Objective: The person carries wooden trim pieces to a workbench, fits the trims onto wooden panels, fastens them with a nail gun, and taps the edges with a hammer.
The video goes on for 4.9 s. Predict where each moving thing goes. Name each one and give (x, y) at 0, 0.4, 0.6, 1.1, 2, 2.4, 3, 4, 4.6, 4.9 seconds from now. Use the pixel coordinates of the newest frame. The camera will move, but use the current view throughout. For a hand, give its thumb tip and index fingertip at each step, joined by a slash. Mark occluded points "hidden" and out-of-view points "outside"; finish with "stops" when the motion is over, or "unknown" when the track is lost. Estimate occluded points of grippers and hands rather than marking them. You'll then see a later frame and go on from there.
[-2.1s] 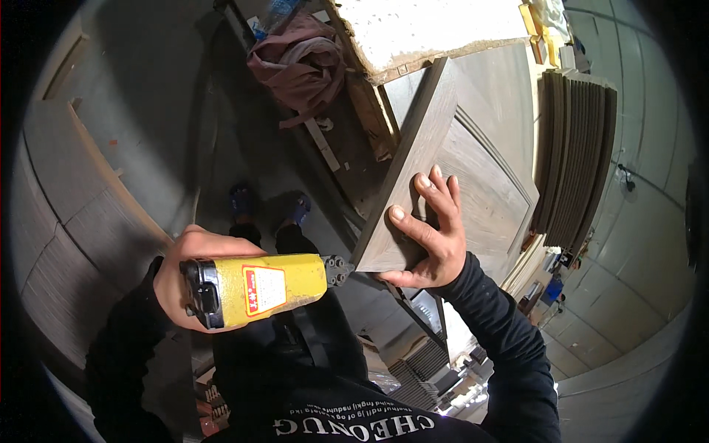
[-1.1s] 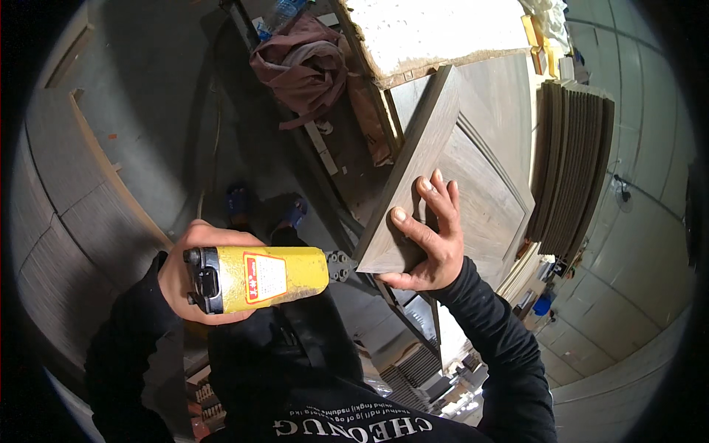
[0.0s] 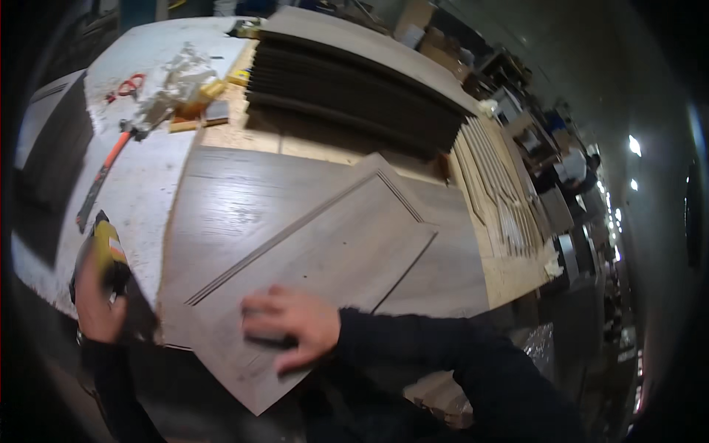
gray wooden cabinet door panel: (316, 271) (310, 284) (305, 288) (316, 263) (255, 278) (254, 281) (225, 287) (218, 288) (221, 283) (222, 282)
left hand: (109, 295)/(90, 255) (195, 347)/(176, 329) (200, 346)/(176, 330) (408, 381)/(345, 304) (281, 416)/(253, 399) (294, 412)/(269, 399) (250, 396)/(233, 387) (266, 389)/(247, 387) stops
right hand: (282, 358)/(252, 318) (434, 197)/(436, 192) (435, 203)/(437, 201) (455, 342)/(450, 343) (310, 410)/(308, 408) (305, 402)/(288, 379) (270, 393)/(254, 368) (270, 388)/(224, 356) (279, 389)/(253, 355) (276, 388)/(251, 356)

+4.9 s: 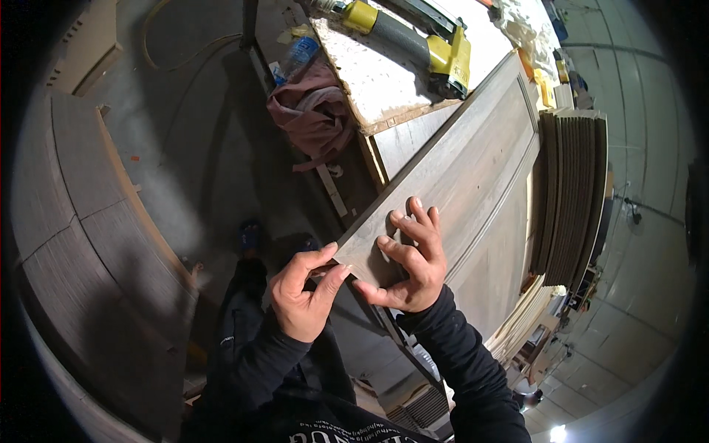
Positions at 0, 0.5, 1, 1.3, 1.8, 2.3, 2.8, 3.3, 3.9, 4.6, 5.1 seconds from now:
yellow pneumatic nail gun: (414, 38) (414, 38) (414, 38) (414, 38) (414, 38) (414, 38) (414, 38) (414, 38) (414, 38) (394, 44) (233, 162)
gray wooden cabinet door panel: (461, 186) (460, 184) (460, 182) (461, 182) (462, 186) (465, 184) (466, 185) (478, 163) (460, 156) (462, 167) (458, 172)
left hand: (337, 270)/(329, 250) (338, 264)/(332, 248) (327, 264)/(329, 247) (340, 264)/(325, 246) (337, 261)/(326, 248) (343, 270)/(329, 247) (328, 261)/(323, 256) (556, 414)/(563, 313) unknown
right hand: (358, 283)/(382, 242) (363, 276)/(383, 244) (361, 277)/(382, 242) (353, 276)/(359, 221) (353, 273)/(356, 218) (357, 272)/(361, 219) (357, 275)/(361, 222) (351, 263)/(354, 214) (361, 237)/(350, 210) (343, 280)/(340, 228) (345, 285)/(341, 233)

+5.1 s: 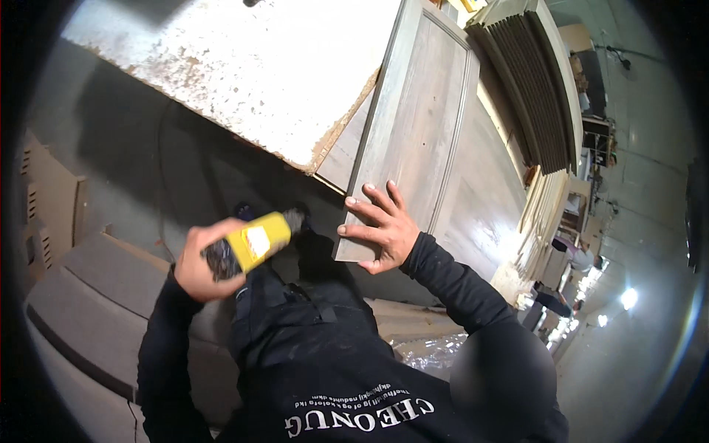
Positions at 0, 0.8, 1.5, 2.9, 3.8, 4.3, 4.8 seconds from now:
yellow pneumatic nail gun: (250, 244) (284, 283) (283, 281) (258, 66) (265, 57) stops
gray wooden cabinet door panel: (412, 133) (420, 145) (421, 145) (400, 133) (391, 127) (400, 150) (407, 195)
left hand: (249, 265)/(254, 234) (290, 291)/(287, 268) (287, 295)/(289, 265) (233, 90)/(255, 48) (317, 224)/(300, 185) (291, 225)/(278, 200) (278, 183)/(272, 172)
right hand: (365, 260)/(344, 229) (374, 271)/(356, 242) (373, 271)/(355, 242) (394, 251)/(417, 237) (395, 244)/(398, 238) (390, 261)/(384, 252) (354, 281)/(351, 278)

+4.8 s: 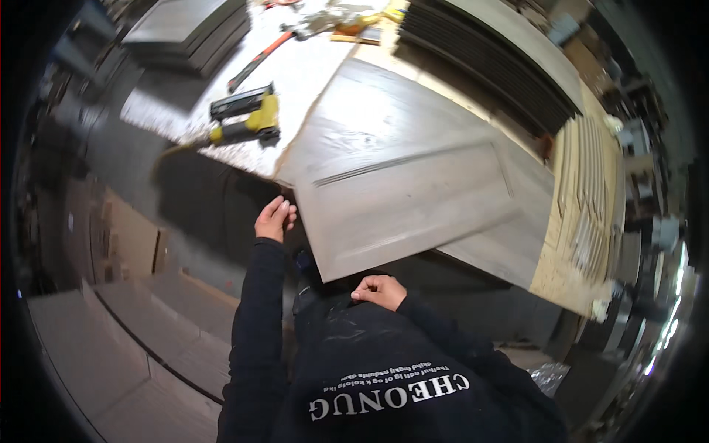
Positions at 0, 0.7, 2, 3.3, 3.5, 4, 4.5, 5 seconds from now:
gray wooden cabinet door panel: (410, 205) (425, 222) (445, 210) (429, 203) (447, 181) (475, 174) (491, 180) (501, 175)
left hand: (285, 205)/(285, 200) (328, 254)/(320, 240) (344, 235)/(335, 224) (324, 146)/(317, 150) (323, 108)/(332, 112) (303, 89)/(327, 89) (319, 84)/(309, 81) (329, 75)/(331, 65)
right hand: (358, 288)/(360, 288) (355, 259)/(351, 233) (370, 246)/(370, 218) (520, 230)/(527, 238) (551, 227)/(546, 231) (575, 232)/(571, 226) (571, 224)/(570, 219) (570, 217)/(571, 213)

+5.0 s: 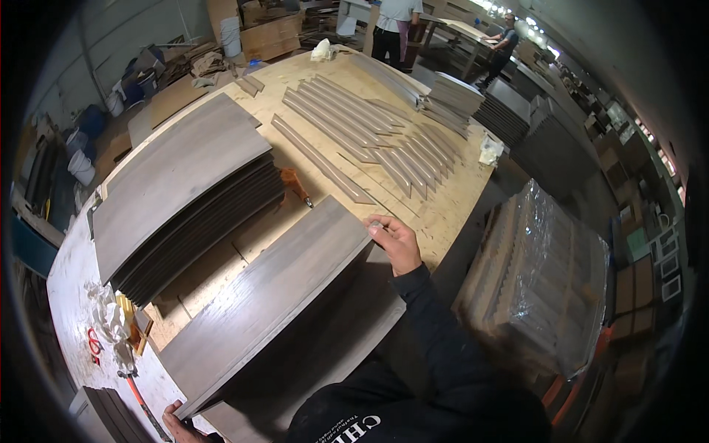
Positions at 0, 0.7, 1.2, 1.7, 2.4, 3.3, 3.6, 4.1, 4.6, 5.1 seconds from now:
gray wooden cabinet door panel: (294, 321) (288, 329) (299, 342) (299, 322) (311, 333) (304, 333) (304, 329) (284, 327) (286, 323) (281, 326)
left hand: (178, 412)/(169, 402) (184, 407)/(171, 396) (239, 425)/(232, 420) (249, 417)/(229, 409) (269, 435)/(252, 431) (259, 436)/(250, 436) (256, 431)/(246, 432) (244, 426)/(235, 424) (242, 424)/(234, 423) (240, 414)/(234, 413)
right hand: (373, 228)/(369, 220) (368, 247)/(356, 233) (385, 293)/(381, 286) (395, 296)/(395, 283) (410, 303)/(409, 294) (407, 304)/(407, 295) (405, 303)/(406, 293) (388, 287)/(387, 278) (385, 286)/(386, 275) (379, 270)/(380, 268)

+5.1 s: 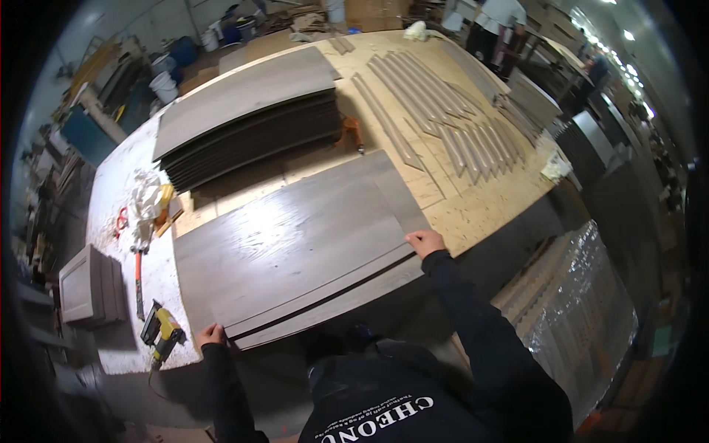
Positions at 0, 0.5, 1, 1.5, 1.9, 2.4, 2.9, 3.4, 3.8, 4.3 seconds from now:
yellow pneumatic nail gun: (162, 332) (162, 332) (162, 332) (162, 332) (162, 332) (167, 328) (178, 341) (217, 351) (218, 350) (210, 340)
gray wooden cabinet door panel: (299, 255) (311, 251) (311, 261) (302, 264) (311, 268) (319, 271) (308, 267) stops
left hand: (223, 323)/(218, 321) (274, 319)/(253, 301) (309, 324)/(299, 303) (243, 287)/(228, 280) (231, 283)/(226, 281) (187, 349)/(168, 330) (188, 352)/(181, 342) (231, 373)/(224, 358) (229, 370)/(222, 359) (220, 361)/(213, 353)
right hand: (412, 237)/(414, 236) (385, 218)/(390, 203) (262, 241)/(265, 237) (293, 219)/(294, 206) (411, 205)/(424, 201) (402, 208)/(413, 196) (243, 264)/(238, 246) (236, 267)/(236, 247) stops

